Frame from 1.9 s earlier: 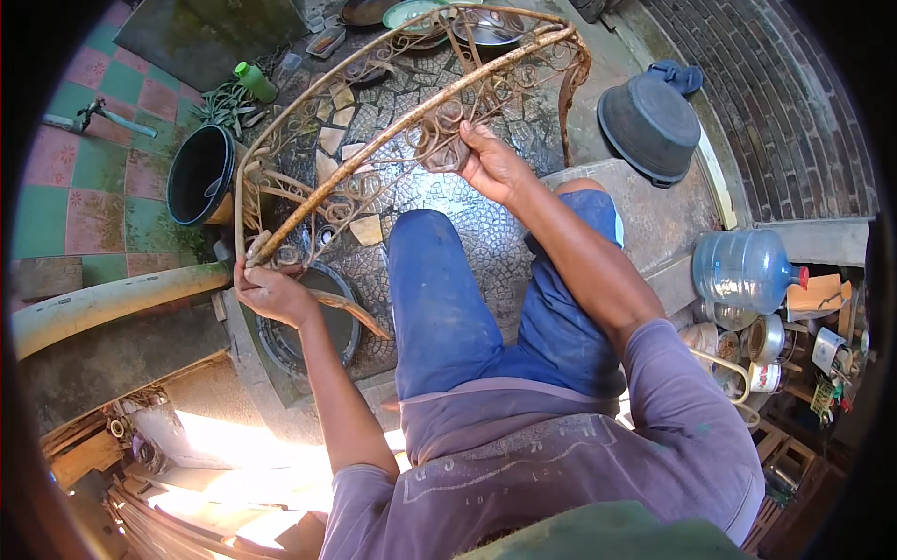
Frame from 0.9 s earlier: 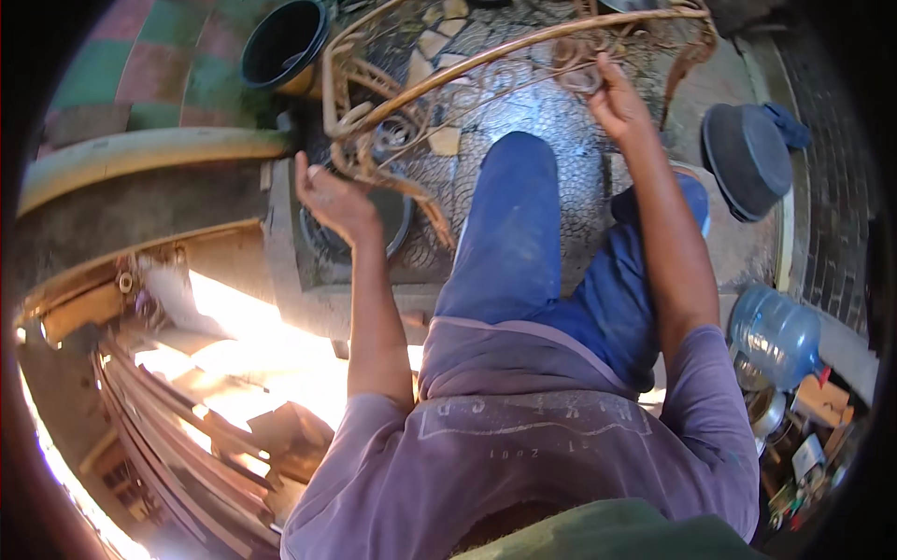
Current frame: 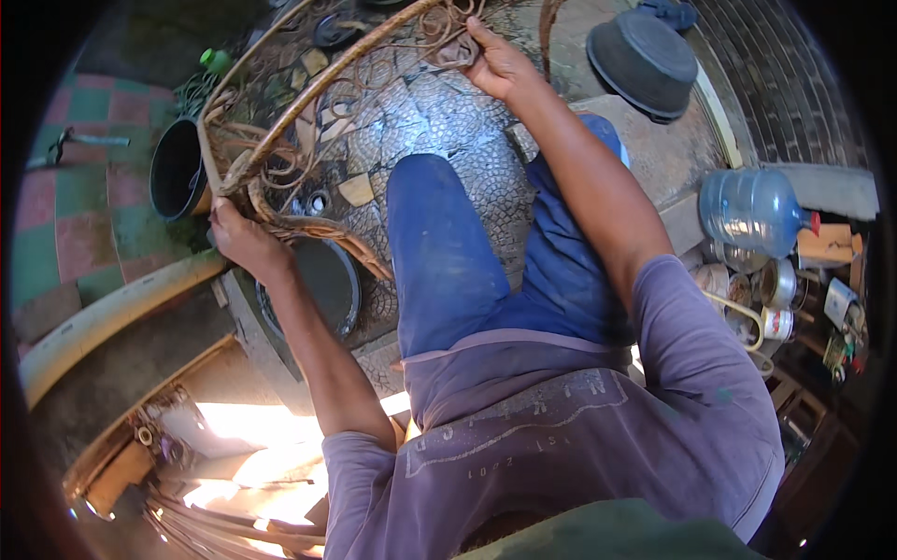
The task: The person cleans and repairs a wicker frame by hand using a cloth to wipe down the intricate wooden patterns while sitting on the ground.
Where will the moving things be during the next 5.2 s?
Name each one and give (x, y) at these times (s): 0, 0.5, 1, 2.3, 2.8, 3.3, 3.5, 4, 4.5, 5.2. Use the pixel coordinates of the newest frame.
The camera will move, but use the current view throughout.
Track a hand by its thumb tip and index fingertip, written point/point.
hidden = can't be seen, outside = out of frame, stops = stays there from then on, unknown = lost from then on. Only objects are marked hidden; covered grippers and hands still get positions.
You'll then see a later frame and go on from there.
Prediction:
rattan wicker frame with scrollwork: (350, 59) outside outside outside outside (483, 4) (470, 20) (432, 66) (444, 79) (411, 100)
gray-brown wiping cloth: (448, 42) (464, 36) (451, 16) (554, 54) (576, 105) (507, 137) (490, 154) (488, 176) (503, 200) (520, 168)
small dark brown stick-like tool: hidden hidden hidden hidden hidden (322, 97) (346, 114) (337, 143) (364, 163) (389, 175)
left hand: (229, 198)/(228, 192) (207, 71)/(223, 75) outside (253, 5)/(252, 9) (238, 28)/(241, 24) (273, 64)/(289, 52) (287, 79)/(305, 62) (297, 120)/(316, 87) (325, 144)/(337, 117) (346, 159)/(362, 144)
right hand: (467, 18)/(450, 16) (495, 4)/(461, 9) outside (555, 54)/(544, 36) (581, 128)/(570, 89) (503, 174)/(495, 135) (490, 193)/(485, 154) (490, 219)/(477, 184) (507, 229)/(496, 205) (519, 195)/(513, 172)

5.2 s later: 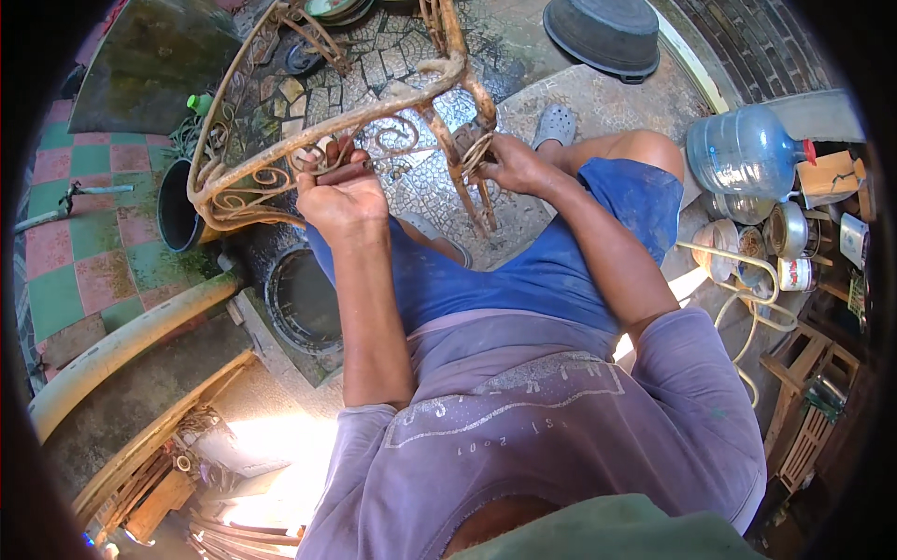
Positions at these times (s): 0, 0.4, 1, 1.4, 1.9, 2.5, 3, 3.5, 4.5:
rattan wicker frame with scrollwork: (350, 105) (356, 110) (352, 140) (346, 167) (355, 175) (353, 180) (353, 183) stops
gray-brown wiping cloth: (471, 146) (486, 151) (527, 85) (440, 128) (454, 115) (444, 90) (430, 112) (458, 144) (441, 151)
small dark brown stick-like tool: (341, 172) (359, 169) (368, 183) (369, 200) (381, 207) stops
left hand: (302, 166)/(311, 150) (313, 168)/(330, 144) (325, 181)/(349, 150) (324, 199)/(351, 171) (336, 207)/(360, 183) stops
right hand: (474, 172)/(467, 151) (492, 176)/(482, 158) (530, 73)/(526, 58) (459, 156)/(454, 139) (480, 111)/(475, 104) (441, 83)/(446, 81) (446, 104)/(447, 97) (485, 141)/(477, 141) (465, 153)/(449, 154)

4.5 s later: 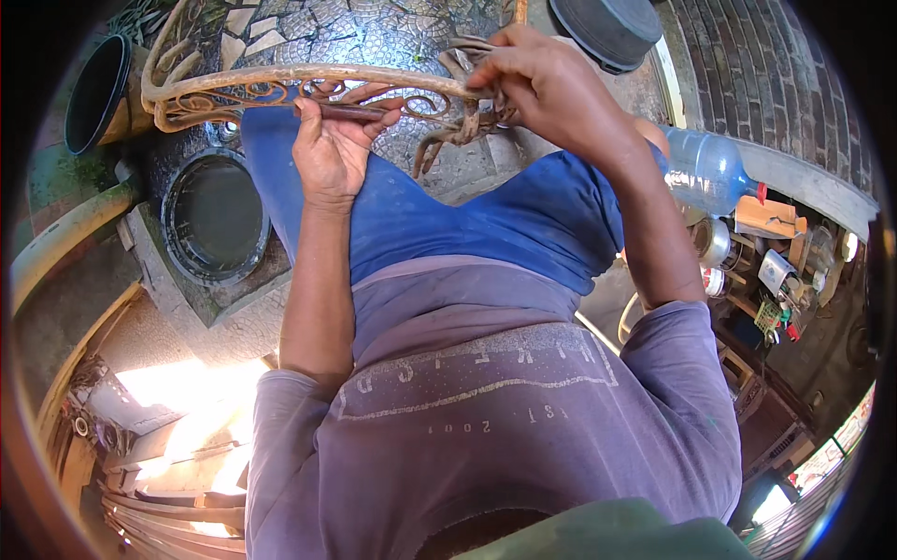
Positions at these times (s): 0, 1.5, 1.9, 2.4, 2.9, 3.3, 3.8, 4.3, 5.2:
rattan wicker frame with scrollwork: (336, 73) (328, 74) (332, 71) (329, 73) (329, 72) (331, 73) (349, 73) outside (350, 60)
gray-brown wiping cloth: (476, 59) (434, 63) (484, 37) (439, 37) (464, 67) (432, 90) (532, 73) (502, 37) (491, 29)
left hand: (295, 99)/(340, 74) (298, 99)/(344, 80) (299, 97)/(347, 78) (294, 100)/(344, 75) (296, 102)/(337, 76) (293, 100)/(334, 78) (306, 105)/(340, 81) (310, 100)/(354, 77) (322, 90)/(349, 83)
right hand: (504, 71)/(485, 65) (444, 64)/(442, 70) (456, 1)/(453, 4) (440, 23)/(427, 20) (513, 69)/(496, 65) (473, 101)/(461, 68) (552, 63)/(544, 58) (506, 29)/(505, 27) (491, 24)/(493, 20)

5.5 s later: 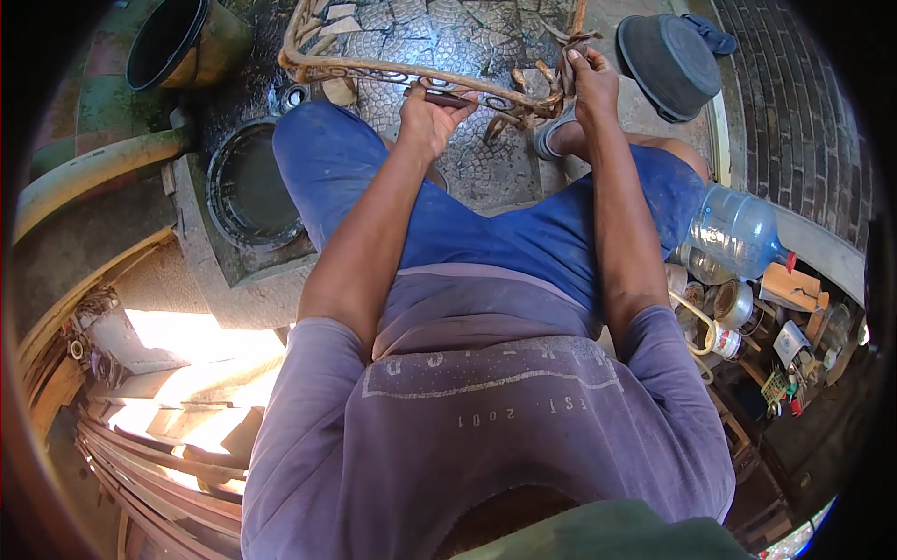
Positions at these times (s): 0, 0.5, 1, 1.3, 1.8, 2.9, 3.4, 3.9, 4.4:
rattan wicker frame with scrollwork: (442, 59) (474, 64) (464, 10) (464, 10) (464, 10) (424, 76) (429, 72) (435, 36) outside
gray-brown wiping cloth: (570, 49) (587, 45) (377, 115) (341, 133) (284, 160) hidden (314, 192) (286, 209) (238, 112)
small dark brown stick-like tool: (446, 98) (432, 126) (342, 96) (363, 71) (397, 35) (435, 61) (438, 61) (434, 56) (497, 39)
left hand: (418, 81)/(447, 82) (418, 105)/(431, 107) (309, 93)/(343, 66) (282, 115)/(318, 82) (268, 158)/(268, 142) (315, 197)/(312, 200) (310, 190)/(307, 196) (269, 199)/(281, 203) (231, 110)/(220, 95)
right hand: (568, 53)/(574, 48) (589, 39)/(596, 38) (380, 79)/(372, 71) (340, 115)/(349, 94) (407, 48)/(404, 38) (451, 72)/(441, 64) (451, 71)/(442, 64) (448, 66)/(443, 60) (513, 53)/(514, 42)

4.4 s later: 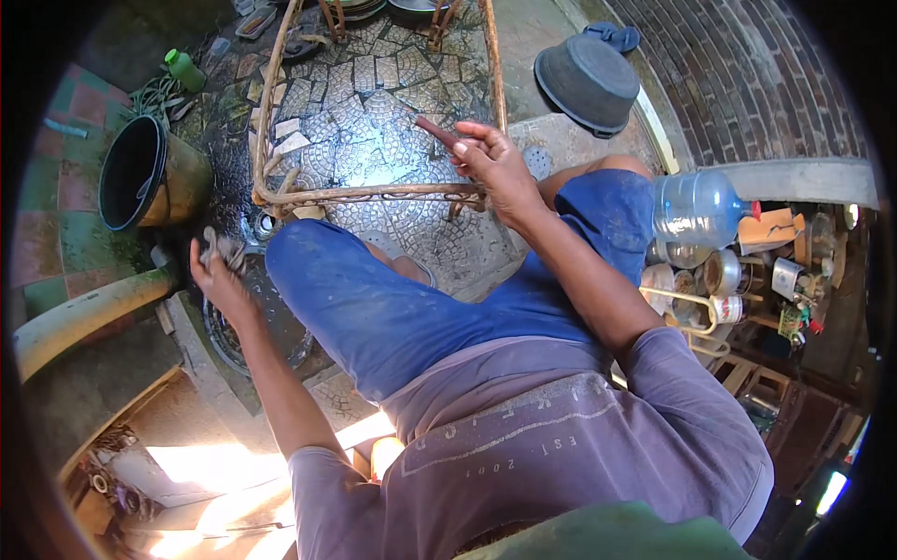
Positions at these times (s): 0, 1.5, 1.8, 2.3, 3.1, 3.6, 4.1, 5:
rattan wicker frame with scrollwork: (378, 105) (378, 105) (377, 102) (378, 123) (380, 155) (402, 170) (406, 173) (406, 177)
gray-brown wiping cloth: (221, 252) (486, 116) (481, 116) (492, 132) (499, 142) (496, 85) (494, 118) (488, 119)
small dark brown stick-like tool: (440, 134) (415, 112) (373, 152) (376, 151) (375, 141) (397, 135) (410, 131) (407, 131)
left hand: (215, 251)/(200, 237) (401, 104)/(420, 111) (378, 140)/(380, 154) (380, 142)/(366, 168) (389, 141)/(376, 161) (407, 134)/(401, 154) (416, 133)/(409, 150) (413, 131)/(409, 153)
right hand: (458, 145)/(455, 132) (500, 105)/(490, 92) (498, 112)/(490, 99) (500, 119)/(491, 120) (493, 138)/(492, 134) (505, 85)/(503, 74) (494, 118)/(491, 118) (488, 118)/(486, 120)

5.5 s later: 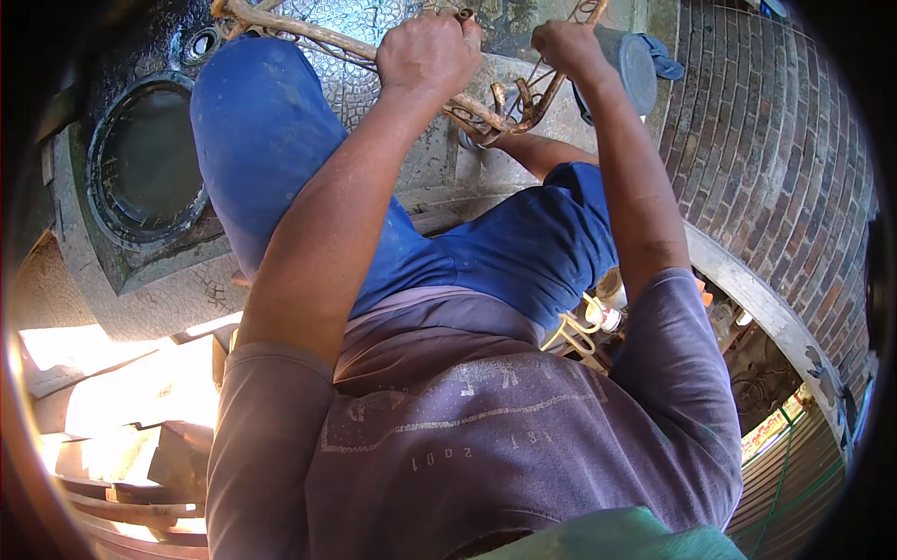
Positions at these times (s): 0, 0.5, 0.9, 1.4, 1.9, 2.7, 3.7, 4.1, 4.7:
gray-brown wiping cloth: (526, 58) (520, 62) (540, 41) (548, 83) (538, 91) (512, 112) (525, 99) (526, 83) (501, 98)
right hand: (546, 43)/(543, 43) (527, 68)/(513, 61) (551, 41)/(544, 35) (554, 81)/(557, 72) (545, 87)/(549, 82) (525, 96)/(511, 86) (530, 96)/(528, 90) (531, 71)/(531, 62) (507, 90)/(507, 79)

